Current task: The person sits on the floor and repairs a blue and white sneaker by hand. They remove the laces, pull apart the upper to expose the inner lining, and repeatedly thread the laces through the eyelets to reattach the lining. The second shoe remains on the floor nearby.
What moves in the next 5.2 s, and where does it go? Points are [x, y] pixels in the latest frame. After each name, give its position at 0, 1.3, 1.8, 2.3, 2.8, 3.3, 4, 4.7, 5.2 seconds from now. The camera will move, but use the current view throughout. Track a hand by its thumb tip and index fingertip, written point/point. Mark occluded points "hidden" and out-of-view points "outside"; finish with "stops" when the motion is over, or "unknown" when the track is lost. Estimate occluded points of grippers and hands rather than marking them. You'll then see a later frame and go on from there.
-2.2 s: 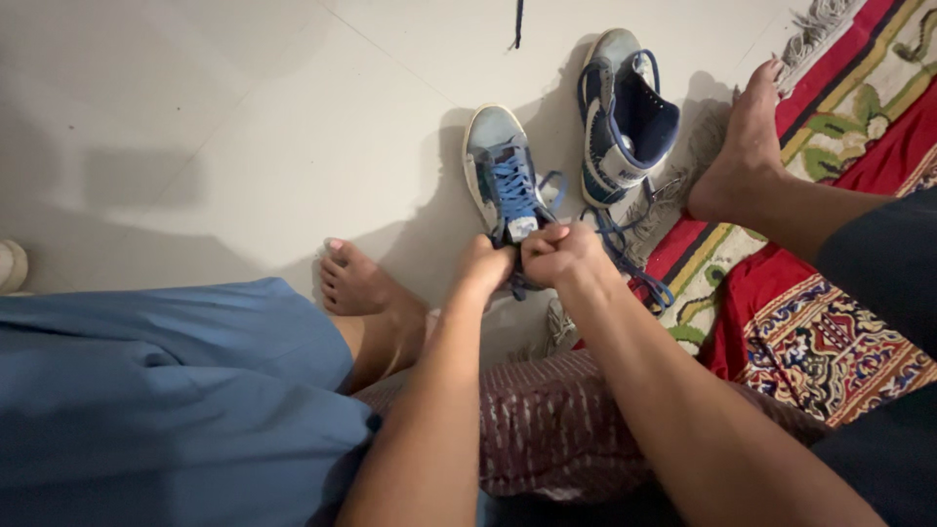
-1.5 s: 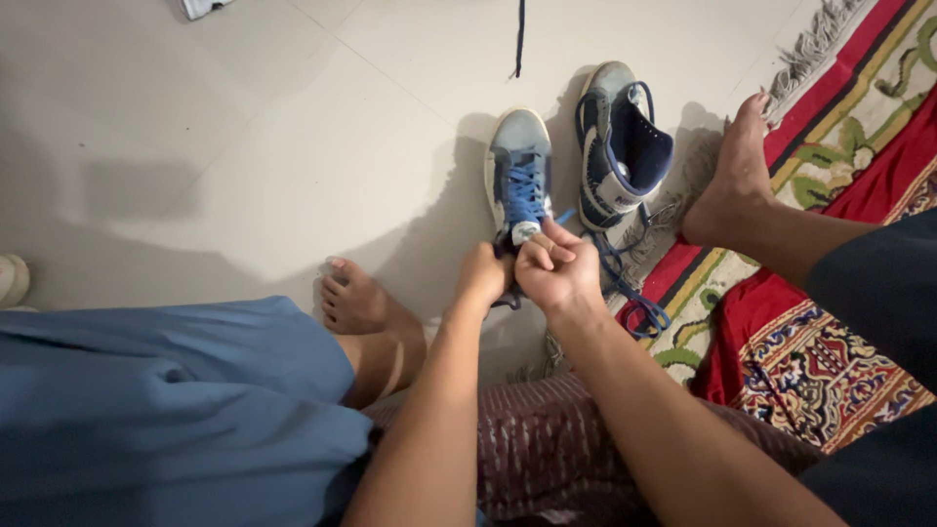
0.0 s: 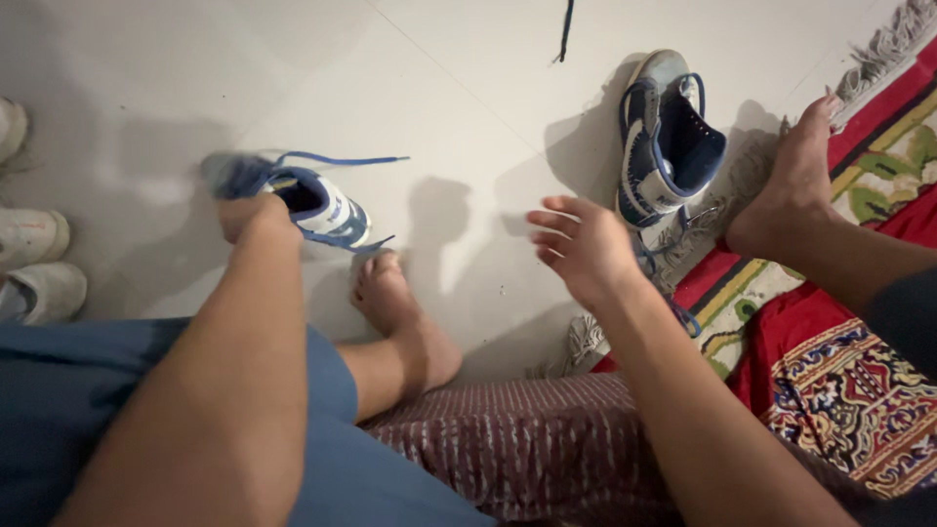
blue and white laced sneaker: [297, 201] [316, 243] stops
blue and white mostly unlaced sneaker: [665, 141] [672, 146] [667, 128] [687, 219] [668, 237] [659, 270] [701, 290] [715, 266] [704, 267]
left hand: [269, 191]/[252, 191] [595, 213]/[597, 199] [556, 161]/[556, 154] [515, 142]/[521, 127] [538, 214]/[544, 209] [672, 188]/[615, 212] [662, 268]/[652, 268] [710, 312]/[693, 288] [712, 315]/[703, 295]
right hand: [565, 206]/[546, 206] [680, 192]/[675, 206] [695, 183]/[682, 187] [817, 238]/[804, 219] [813, 328]/[789, 283] [743, 339]/[735, 310] [792, 348]/[839, 323] [688, 248]/[673, 241] [692, 214]/[688, 228]

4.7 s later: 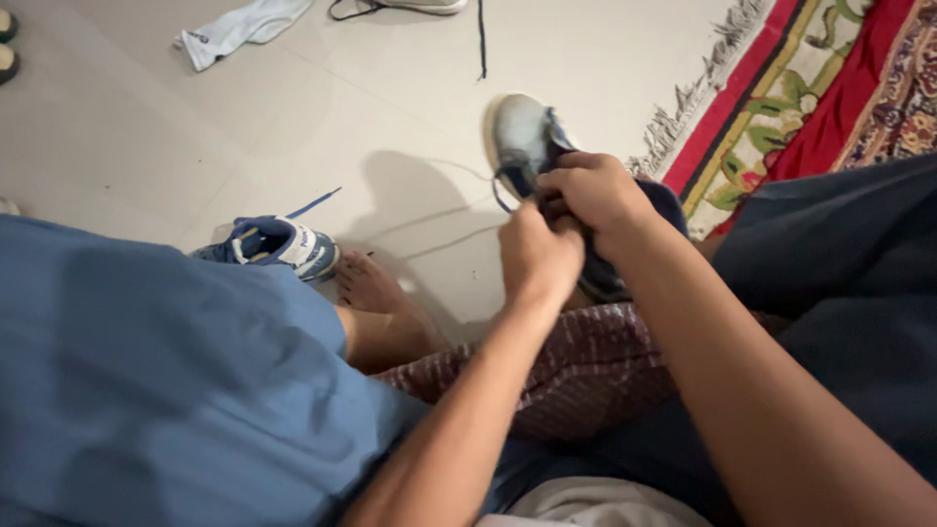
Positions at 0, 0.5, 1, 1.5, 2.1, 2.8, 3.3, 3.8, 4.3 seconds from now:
blue and white mostly unlaced sneaker: [571, 183] [571, 190] [572, 191] [564, 196] [565, 204] [567, 208] [562, 226] [559, 235] [560, 226]
left hand: [568, 213]/[558, 203] [571, 216]/[567, 206] [566, 231]/[560, 219] [569, 232]/[557, 223] [578, 237]/[559, 234] [578, 234]/[559, 239] [477, 184]/[469, 185] [445, 234]/[493, 168] [456, 231]/[488, 155]
right hand: [546, 175]/[541, 176] [558, 156]/[560, 167] [558, 160]/[562, 169] [553, 163]/[559, 176] [543, 175]/[545, 186] [539, 187]/[545, 197] [521, 203]/[526, 212] [515, 214]/[519, 217] [513, 209]/[519, 211]

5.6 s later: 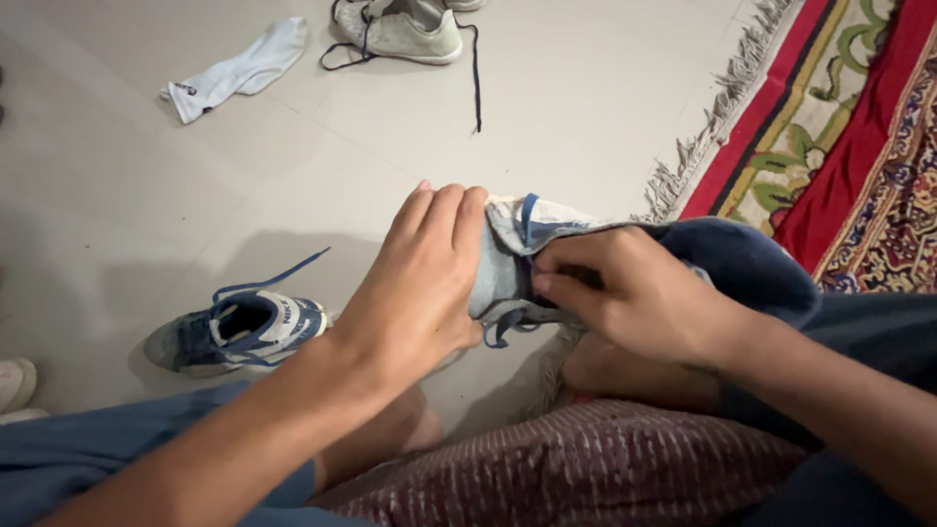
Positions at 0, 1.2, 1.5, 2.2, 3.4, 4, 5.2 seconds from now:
blue and white mostly unlaced sneaker: [593, 271] [578, 241] [574, 227] [532, 190] [554, 215] [535, 201] [540, 257]
blue shoelace: [524, 271] [513, 261] [517, 256] [506, 287] stops
left hand: [465, 318]/[472, 192] [461, 289]/[470, 166] [465, 290]/[467, 170] [422, 252]/[418, 120] [464, 285]/[452, 148] [439, 257]/[447, 126] [444, 296]/[455, 176]
right hand: [540, 290]/[536, 284] [523, 269]/[529, 273] [536, 252]/[544, 253] [576, 226]/[576, 208] [588, 230]/[573, 226] [572, 249]/[557, 221] [543, 297]/[537, 290]

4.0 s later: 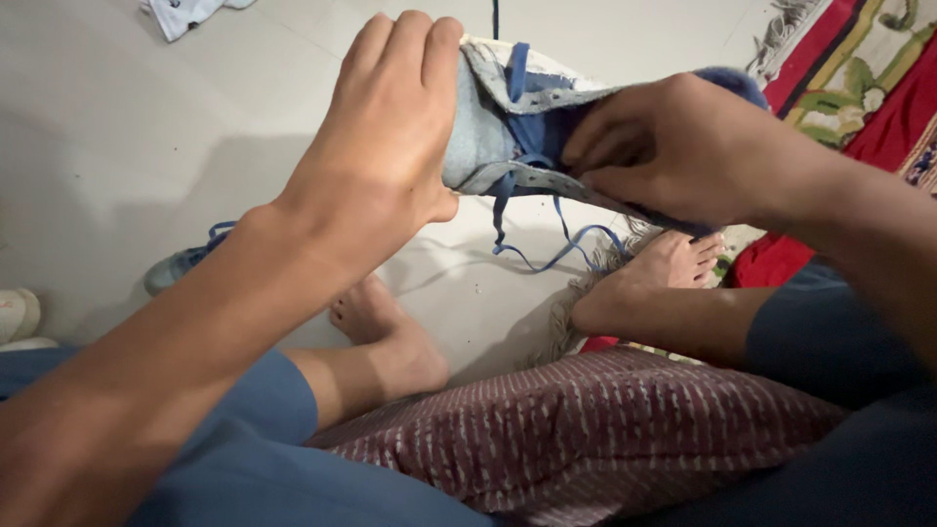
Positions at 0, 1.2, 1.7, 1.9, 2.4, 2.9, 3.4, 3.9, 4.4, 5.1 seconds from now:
blue and white mostly unlaced sneaker: [553, 129] [552, 196] [550, 168] [545, 154] [538, 147] [538, 151] [546, 153] [546, 151] [543, 157] [535, 133]
blue shoelace: [512, 198] [518, 214] [520, 191] [525, 176] [530, 166] [536, 171] [546, 175] [536, 179] [548, 171] [571, 134]
left hand: [445, 194]/[456, 32] [450, 238]/[464, 98] [451, 223]/[461, 77] [445, 218]/[450, 62] [439, 212]/[446, 58] [442, 213]/[445, 59] [449, 221]/[447, 59] [447, 214]/[455, 59] [439, 222]/[446, 73] [422, 203]/[422, 63]
right hand: [592, 185]/[576, 155] [557, 241]/[551, 236] [556, 217]/[550, 201] [563, 200]/[559, 189] [581, 174]/[569, 178] [577, 183]/[583, 189] [608, 182]/[593, 196] [578, 170]/[581, 196] [588, 172]/[599, 175] [672, 131]/[674, 123]

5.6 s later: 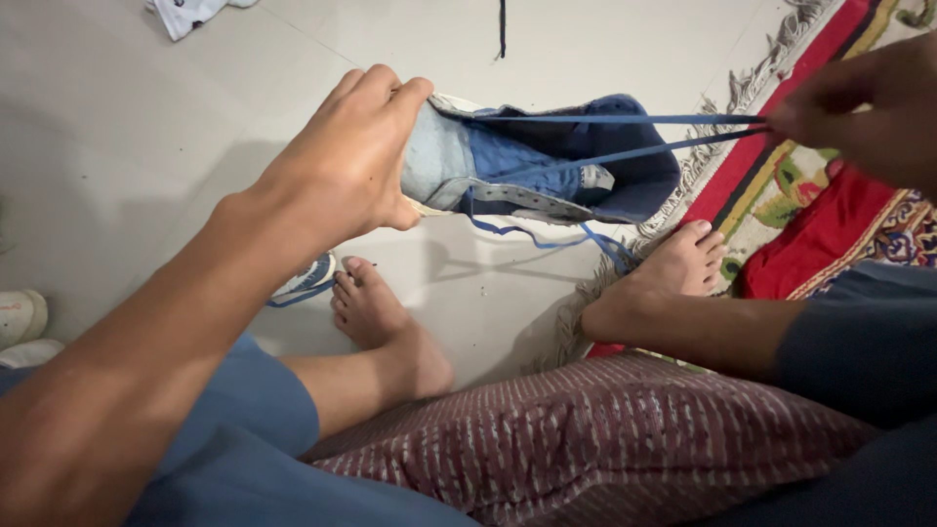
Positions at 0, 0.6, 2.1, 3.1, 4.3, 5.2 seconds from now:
blue and white mostly unlaced sneaker: hidden hidden [502, 172] [603, 210] stops
blue shoelace: [615, 142] [647, 143] [575, 175] [569, 170] [615, 159] [593, 110]
left hand: [403, 211]/[422, 87] [411, 211]/[430, 83] [422, 222]/[425, 122] [571, 287]/[579, 259] [682, 285]/[689, 287] [595, 48]/[684, 18]
right hand: [771, 119]/[777, 129] [820, 110]/[815, 124] [649, 171]/[634, 192] [619, 111]/[604, 129] [651, 120]/[632, 140] [614, 152]/[601, 166]

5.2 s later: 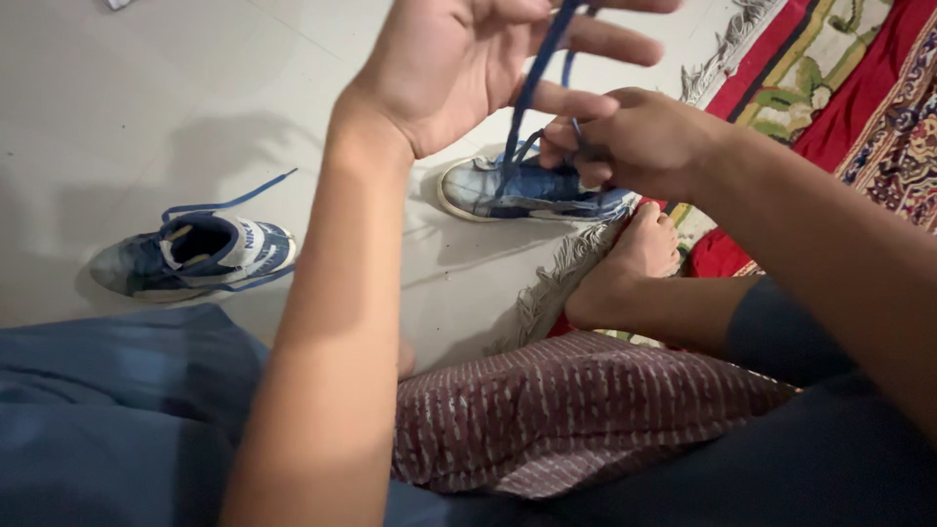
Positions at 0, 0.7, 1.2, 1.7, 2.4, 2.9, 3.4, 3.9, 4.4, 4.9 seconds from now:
blue shoelace: [539, 88] [547, 119] [574, 130] [622, 104] [598, 81] [526, 90] [484, 101] [495, 137] [490, 159] [505, 162]
left hand: [532, 21]/outside [558, 138]/[587, 36] [549, 146]/[576, 80] [535, 129]/[518, 78] [526, 119]/[527, 113] [539, 135]/[536, 128] [565, 153]/[568, 140] [540, 146]/[549, 119] [532, 158]/[539, 106] [535, 161]/[547, 113]
right hand: [564, 133]/[552, 147] [586, 116]/[568, 137] [587, 128]/[566, 150] [676, 43]/[657, 70] [621, 159]/[634, 164] [564, 217]/[581, 219] [594, 67]/[602, 84] [558, 80]/[572, 123] [543, 133]/[567, 170] [555, 142]/[564, 169]

